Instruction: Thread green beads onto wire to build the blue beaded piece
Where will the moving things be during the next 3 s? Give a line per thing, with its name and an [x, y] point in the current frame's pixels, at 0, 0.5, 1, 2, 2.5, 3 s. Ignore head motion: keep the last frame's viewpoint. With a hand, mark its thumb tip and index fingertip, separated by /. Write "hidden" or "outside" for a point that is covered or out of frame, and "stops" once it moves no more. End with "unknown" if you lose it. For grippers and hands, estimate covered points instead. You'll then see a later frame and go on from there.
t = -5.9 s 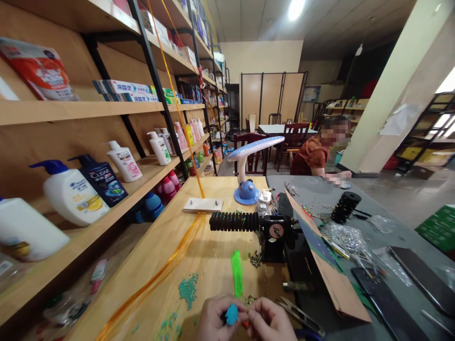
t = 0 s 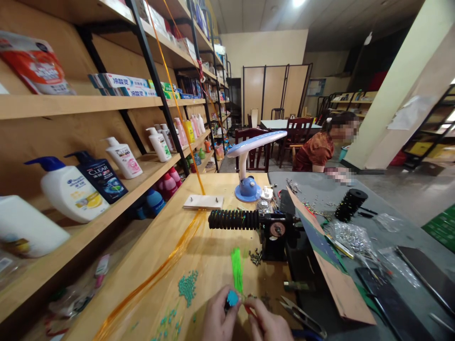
left hand: [242, 297]/[238, 306] [237, 307]/[244, 305] [246, 292]/[240, 304] [246, 291]/[245, 301] [248, 299]/[246, 308] [246, 298]/[243, 307]

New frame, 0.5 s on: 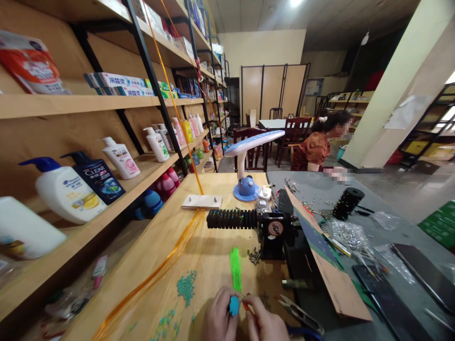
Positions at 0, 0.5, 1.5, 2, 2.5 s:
blue beaded piece on black spool: [234, 306] [229, 294] [230, 292] [234, 296] [233, 294]
left hand: [236, 306]/[243, 303] [245, 291]/[238, 303] [244, 290]/[243, 300] [247, 298]/[245, 307] [245, 296]/[241, 306]

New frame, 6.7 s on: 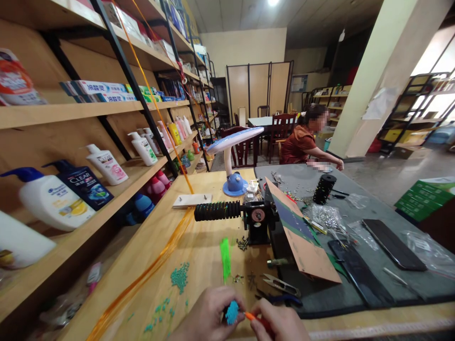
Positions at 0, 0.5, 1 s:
blue beaded piece on black spool: [232, 313] [228, 304] [222, 294]
left hand: [246, 315]/[246, 320] [243, 308]/[239, 315] [234, 293]/[232, 304]

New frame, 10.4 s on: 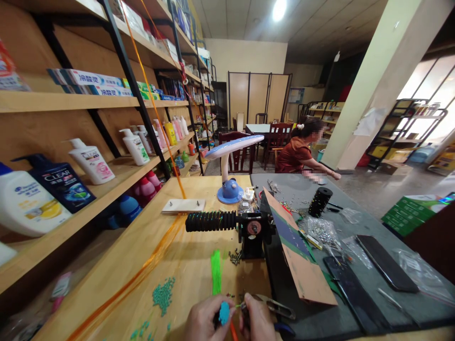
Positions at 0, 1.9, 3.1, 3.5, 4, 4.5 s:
blue beaded piece on black spool: [223, 314] hidden hidden [217, 304] [217, 307] [215, 303]
dark green lighter: [243, 307] hidden hidden [269, 281] stops
right hand: [246, 287]/[242, 323] [258, 291]/[255, 271] [247, 306]/[242, 305] [242, 308]/[236, 306] [233, 307]/[230, 313] [234, 309]/[231, 310]

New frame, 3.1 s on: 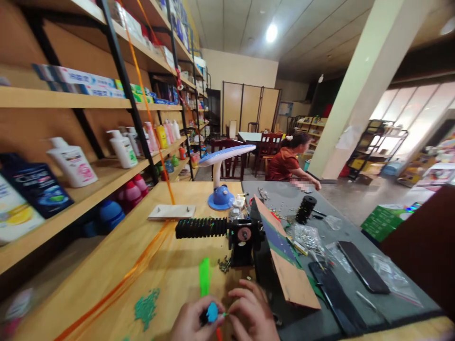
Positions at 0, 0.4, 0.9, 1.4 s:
right hand: [234, 315]/[229, 315] [229, 318]/[223, 316] [220, 318]/[217, 324] [221, 319]/[218, 321]

